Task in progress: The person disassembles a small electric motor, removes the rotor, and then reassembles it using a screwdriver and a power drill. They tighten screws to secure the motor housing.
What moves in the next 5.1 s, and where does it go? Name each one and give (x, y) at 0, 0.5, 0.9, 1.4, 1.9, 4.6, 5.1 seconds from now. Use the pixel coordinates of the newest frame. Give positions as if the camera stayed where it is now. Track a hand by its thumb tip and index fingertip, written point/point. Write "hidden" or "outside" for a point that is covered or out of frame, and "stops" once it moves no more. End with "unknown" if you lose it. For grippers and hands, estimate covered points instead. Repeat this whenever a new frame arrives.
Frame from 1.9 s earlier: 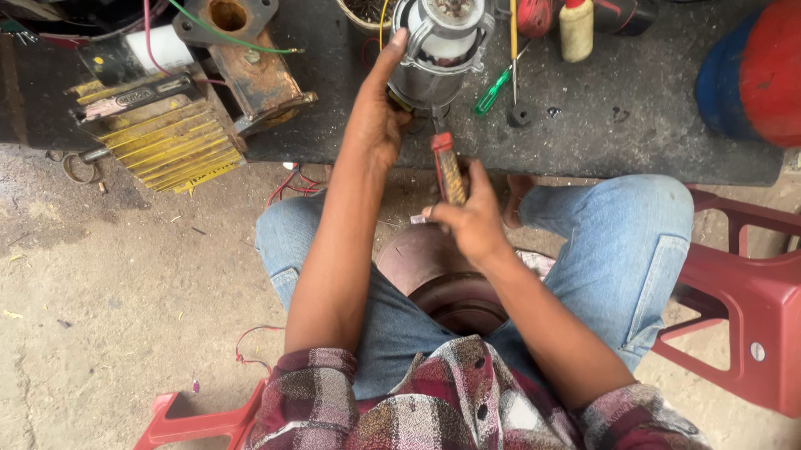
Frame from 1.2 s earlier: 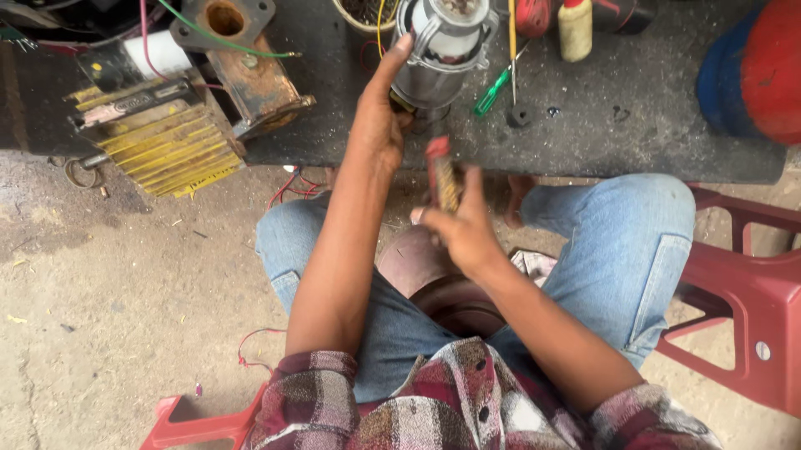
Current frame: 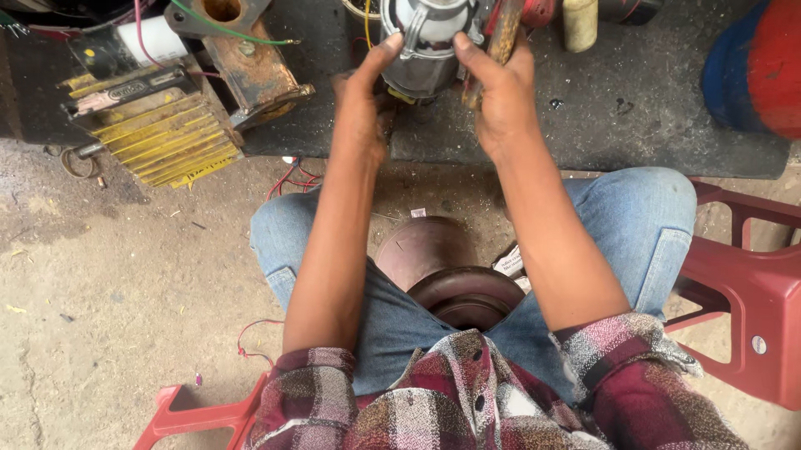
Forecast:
small silver electric motor: (423, 40) (407, 56) (406, 56) (406, 48) (403, 47) (431, 44) (450, 45)
red-handled cutting pliers: (498, 44) (485, 44) (461, 164) (452, 162) (457, 148) hidden hidden
left hand: (392, 48)/(399, 53) (364, 29)/(394, 23) (364, 28)/(391, 27) (359, 27)/(375, 25) (364, 26)/(376, 29) (409, 36)/(407, 39) (433, 60)/(401, 43)
right hand: (460, 39)/(478, 9) (445, 70)/outside (466, 201)/(474, 137) (457, 201)/(458, 148) (468, 196)/(462, 151) unknown

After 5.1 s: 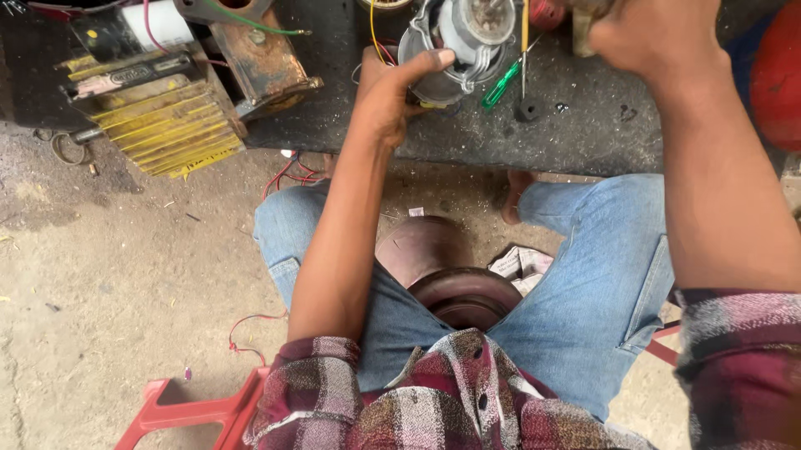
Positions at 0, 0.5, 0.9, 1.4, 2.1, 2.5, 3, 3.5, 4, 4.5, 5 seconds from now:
small silver electric motor: (458, 44) (452, 49) (466, 63) (475, 69) (477, 77) (483, 85) (480, 92) (481, 100) (479, 104) (488, 114) (472, 134)
red-handled cutting pliers: hidden (620, 26) (628, 95) stops
left hand: (441, 58)/(408, 40) (434, 65)/(404, 37) (453, 90)/(416, 40) (474, 96)/(428, 43) (478, 100)/(428, 42) (483, 109)/(438, 55) (486, 124)/(439, 59) (485, 132)/(430, 59) (449, 88)/(461, 115) (446, 70)/(464, 83) (405, 129)/(460, 63)

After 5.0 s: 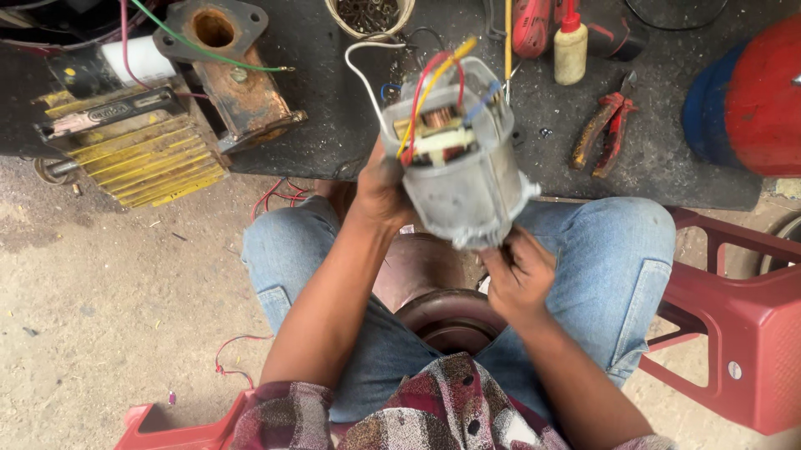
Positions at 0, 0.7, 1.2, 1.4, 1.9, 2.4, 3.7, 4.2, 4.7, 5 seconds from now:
small silver electric motor: (458, 160) (423, 193) (386, 204) (391, 198) (389, 208) (402, 162) (463, 125) (472, 118) (470, 118) (465, 121)
left hand: (391, 160)/(445, 93) (344, 216)/(420, 99) (286, 210)/(412, 83) (287, 206)/(416, 86) (286, 212)/(415, 100) (318, 158)/(388, 69) (366, 78)/(460, 11) (393, 64)/(468, 15) (397, 60)/(473, 20) (387, 64)/(465, 22)
right hand: (482, 240)/(486, 236) (453, 277)/(447, 271) (425, 287)/(418, 279) (424, 285)/(421, 276) (415, 287)/(420, 277) (417, 258)/(422, 249) (465, 205)/(487, 215) (467, 199)/(484, 197) (465, 201)/(483, 198) (461, 203)/(481, 207)

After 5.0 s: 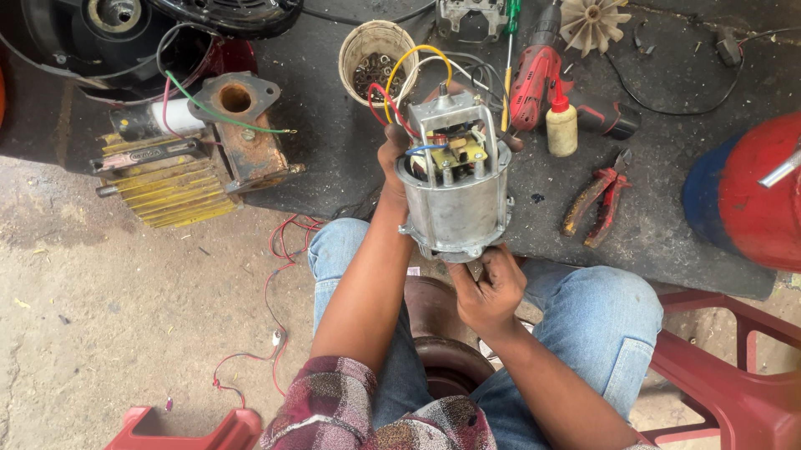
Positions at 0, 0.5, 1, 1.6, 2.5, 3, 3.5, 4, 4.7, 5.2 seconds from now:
small silver electric motor: (456, 181) (450, 176) (448, 171) (458, 150) (444, 159) (448, 162) (454, 164) (455, 163) (458, 172) (456, 171)
left hand: (384, 129)/(461, 97) (375, 127)/(448, 92) (374, 118)/(439, 87) (381, 100)/(436, 86) (386, 164)/(425, 97) (385, 168)/(431, 106) (388, 172)/(437, 116) (392, 173)/(432, 92) (394, 183)/(422, 113) (407, 186)/(436, 98)
right hand: (449, 255)/(468, 261) (456, 253)/(460, 250) (469, 246)/(467, 242) (486, 229)/(481, 228) (459, 260)/(467, 259) (467, 259)/(470, 262) (470, 261)/(474, 263) (468, 262)/(472, 264) (474, 260)/(480, 262) (468, 255)/(478, 246)

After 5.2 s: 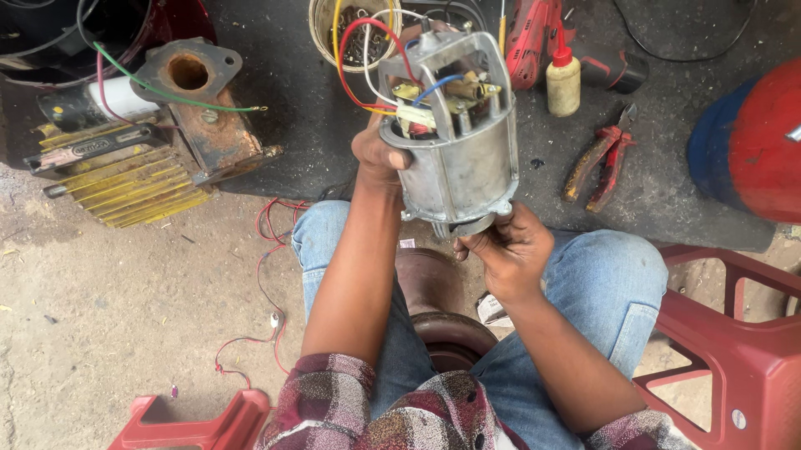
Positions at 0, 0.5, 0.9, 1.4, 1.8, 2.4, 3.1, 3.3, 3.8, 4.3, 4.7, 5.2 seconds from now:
small silver electric motor: (451, 140) (446, 149) (462, 196) (428, 240) (419, 239) (418, 238) (399, 105) (407, 106) (413, 98) (418, 106) (405, 107) (421, 138)
left hand: (398, 161)/(424, 57) (406, 176)/(436, 38) (439, 226)/(484, 112) (415, 260)/(448, 173) (407, 261)/(429, 172) (410, 258)/(427, 167) (379, 100)/(360, 52) (386, 99)/(360, 53) (397, 100)/(363, 48) (411, 116)/(366, 54) (386, 108)/(376, 59) (430, 115)/(377, 96)
right hand: (467, 229)/(476, 218) (472, 236)/(470, 207) (537, 152)/(540, 138) (468, 198)/(466, 188) (461, 196)/(467, 192) (467, 197)/(462, 187) (443, 205)/(465, 151) (442, 190)/(469, 154) (475, 172)/(487, 171) (487, 179)/(481, 167) (495, 168)/(479, 170) (451, 200)/(465, 155)

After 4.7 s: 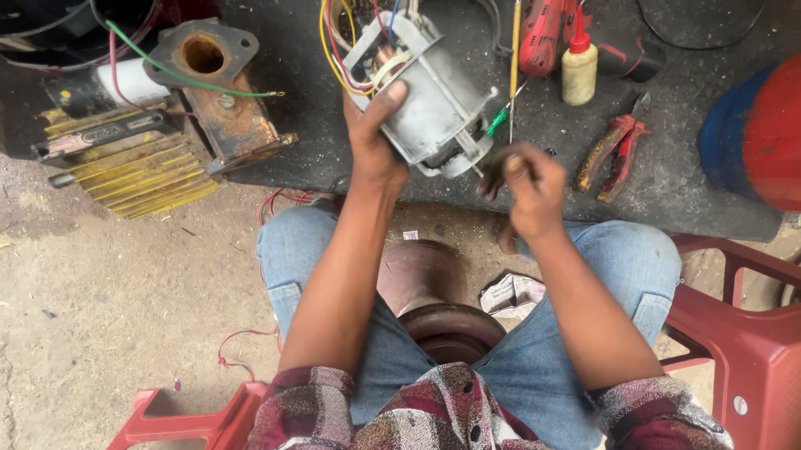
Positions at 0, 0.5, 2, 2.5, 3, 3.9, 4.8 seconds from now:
small silver electric motor: (419, 95) (431, 128) (412, 132) (415, 127) (399, 115) (426, 125) hidden
green-handled screwdriver: (504, 112) (504, 112) (510, 157) (649, 204) (592, 194) (584, 181) (574, 175)
left hand: (400, 96)/(387, 45) (442, 104)/(386, 84) (395, 135)/(358, 129) (407, 152)/(388, 143) (444, 191)/(440, 185) (442, 168)/(391, 87) unknown
right hand: (508, 158)/(489, 160) (460, 191)/(473, 145) (517, 186)/(494, 171) (682, 220)/(739, 210) (632, 231)/(732, 234) (604, 223)/(691, 228) (579, 220)/(657, 226)

